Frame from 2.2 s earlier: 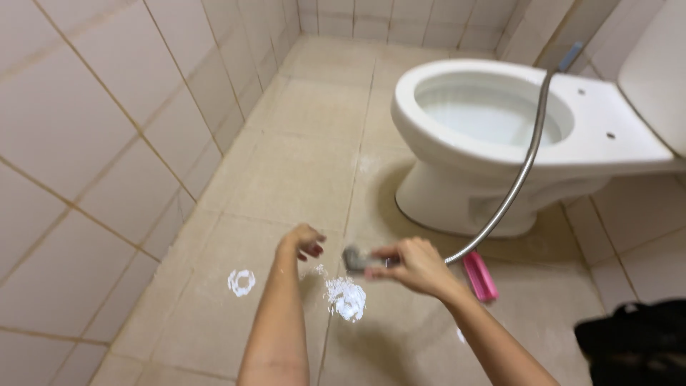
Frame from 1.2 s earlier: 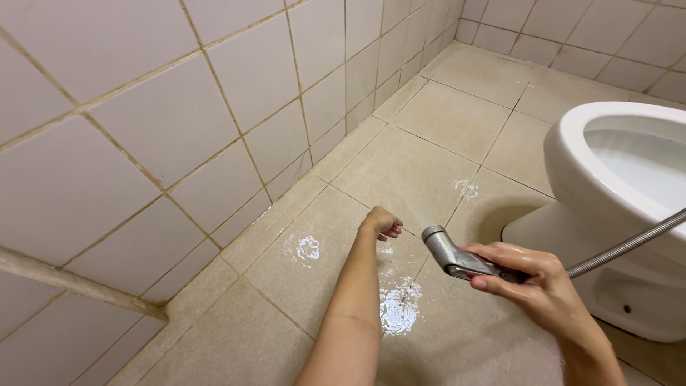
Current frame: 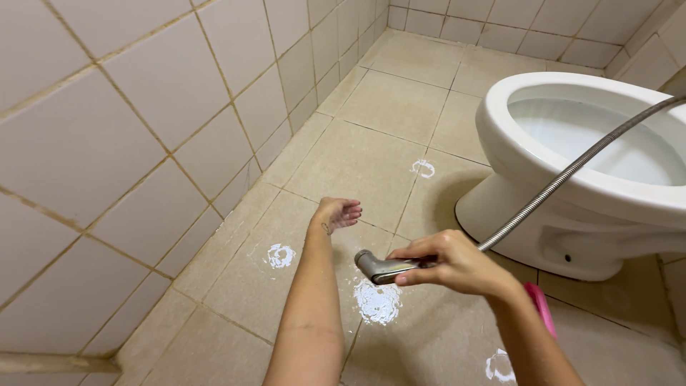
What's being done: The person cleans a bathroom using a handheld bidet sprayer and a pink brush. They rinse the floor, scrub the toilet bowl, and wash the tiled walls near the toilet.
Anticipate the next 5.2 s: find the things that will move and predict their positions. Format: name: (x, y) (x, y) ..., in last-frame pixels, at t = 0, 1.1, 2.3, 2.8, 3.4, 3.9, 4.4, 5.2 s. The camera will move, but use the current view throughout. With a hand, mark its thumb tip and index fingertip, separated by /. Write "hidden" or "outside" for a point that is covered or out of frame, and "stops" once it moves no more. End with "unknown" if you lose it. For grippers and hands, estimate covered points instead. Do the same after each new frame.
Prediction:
chrome bidet sprayer with hose: (391, 268) (389, 237) (389, 207) (387, 201) (395, 207) (456, 270) (588, 353) outside
left hand: (350, 202)/(357, 204) (357, 202)/(361, 200) (358, 192)/(363, 196) (360, 189)/(366, 193) (370, 182)/(376, 185) (408, 190)/(414, 197) (455, 226)/(456, 234) (497, 280)/(498, 288)
right hand: (398, 283)/(391, 258) (397, 252)/(394, 231) (383, 221)/(393, 200) (383, 216)/(395, 196) (386, 220)/(400, 205) (452, 275)/(469, 261) (588, 377)/(599, 356) outside

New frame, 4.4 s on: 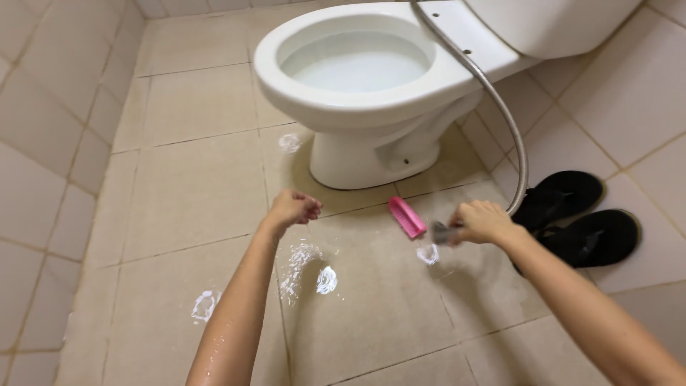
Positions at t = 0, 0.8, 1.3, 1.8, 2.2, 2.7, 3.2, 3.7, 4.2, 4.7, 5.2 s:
chrome bidet sprayer with hose: (448, 233) (488, 271) (378, 284) (383, 342) (326, 286) (315, 267) (314, 250) (417, 173) (446, 125) (545, 107) (617, 226)
left hand: (313, 201)/(318, 207) (374, 220)/(378, 225) (322, 233)/(328, 234) (273, 235)/(280, 236) (305, 243)/(309, 245) (292, 246)/(297, 247) (291, 209)/(298, 208) (382, 175)/(400, 188) (429, 146)/(439, 142) (544, 125)/(500, 133) (598, 250)/(534, 222)
right hand: (456, 250)/(455, 229) (513, 275)/(493, 255) (387, 300)/(379, 273) (407, 348)/(370, 324) (325, 304)/(328, 276) (317, 286)/(322, 261) (319, 273)/(319, 243) (413, 184)/(423, 170) (445, 129)/(442, 128) (626, 94)/(549, 103) (576, 71)/(555, 91)

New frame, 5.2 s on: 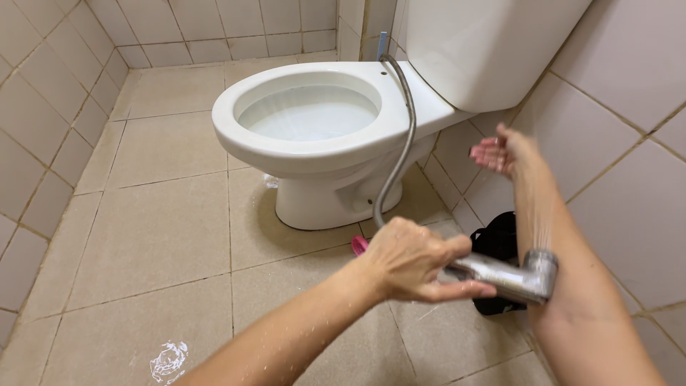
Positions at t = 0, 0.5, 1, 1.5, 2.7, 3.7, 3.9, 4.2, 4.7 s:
chrome bidet sprayer with hose: (504, 276) (503, 149) (488, 81) (437, 85) outside (222, 291) (175, 340) (171, 318) (189, 283)
left hand: (484, 301)/(441, 271) (494, 168)/(449, 142) (488, 99)/(458, 85) (272, 139)/(256, 137) (205, 248)/(212, 244) (176, 278)/(188, 273) (180, 280)/(191, 274) (185, 272)/(194, 269) (175, 271)/(187, 267)
right hand: (501, 125)/(486, 141) (518, 40)/(504, 64) (523, 82)/(469, 67) (451, 60)/(432, 99) outside (214, 313)/(230, 289) (188, 356)/(183, 334) (172, 340)/(190, 309) (180, 307)/(203, 277)

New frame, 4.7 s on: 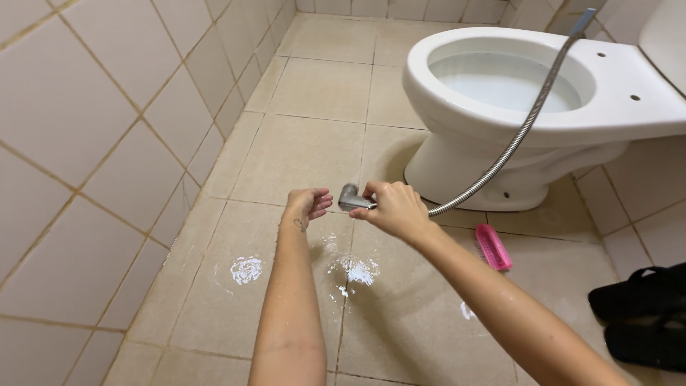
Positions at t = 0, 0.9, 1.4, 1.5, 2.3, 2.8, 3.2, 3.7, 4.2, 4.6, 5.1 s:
chrome bidet sprayer with hose: (358, 202) (343, 214) (333, 215) (333, 207) (335, 194) (330, 184) (328, 182) (334, 183) (356, 151) (358, 167) (371, 203)
left hand: (318, 190)/(326, 191) (313, 192)/(319, 192) (311, 185)/(317, 185) (307, 186)/(316, 185) (313, 179)/(313, 184) (308, 180)/(312, 181) (305, 179)/(310, 179) (307, 176)/(314, 176) (313, 182)/(319, 183) stops
right hand: (350, 218)/(366, 201) (342, 233)/(356, 214) (340, 234)/(344, 218) (340, 228)/(344, 208) (333, 216)/(345, 194) (327, 208)/(340, 184) (327, 207)/(336, 183) (331, 205)/(341, 182) (370, 174)/(368, 157) (378, 180)/(370, 169) (396, 203)/(385, 205)

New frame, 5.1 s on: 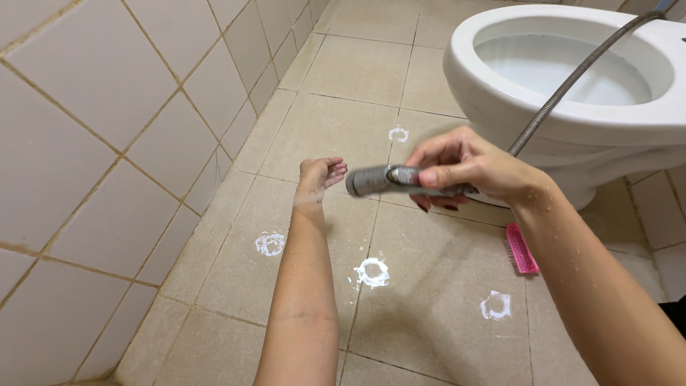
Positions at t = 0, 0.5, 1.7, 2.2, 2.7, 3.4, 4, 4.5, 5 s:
chrome bidet sprayer with hose: (397, 179) (365, 203) (473, 215) (505, 243) (622, 282) (606, 317) (472, 242) (421, 203) (424, 148)
left hand: (333, 160)/(340, 160) (332, 161)/(339, 162) (367, 162)/(371, 167) (444, 178)/(443, 185) (462, 189)/(462, 196) (458, 179)/(458, 184) (423, 174)/(422, 178) (420, 175)/(416, 180) (409, 111)/(420, 129)
right hand: (423, 181)/(410, 184) (370, 214)/(370, 206) (464, 224)/(482, 214) (502, 258)/(515, 243) (638, 285)/(637, 285) (644, 334)/(611, 309) (478, 262)/(480, 243) (420, 217)/(429, 204) (412, 158)/(438, 141)

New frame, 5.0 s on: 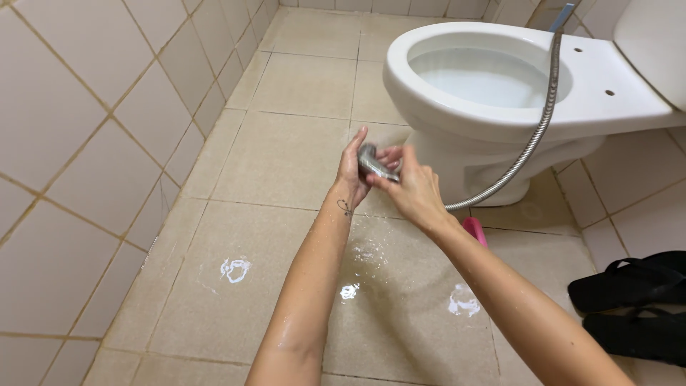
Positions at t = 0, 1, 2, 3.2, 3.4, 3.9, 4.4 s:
chrome bidet sprayer with hose: (377, 166) (639, 143) (578, 184) hidden hidden hidden hidden
pink scrub brush: (475, 231) (475, 231) (491, 228) outside outside outside outside
left hand: (360, 131)/(374, 146) (675, 161)/(599, 165) (597, 209)/(558, 180) unknown
right hand: (367, 177)/(389, 159) (643, 79)/(637, 100) (503, 220)/(497, 224) outside outside outside outside

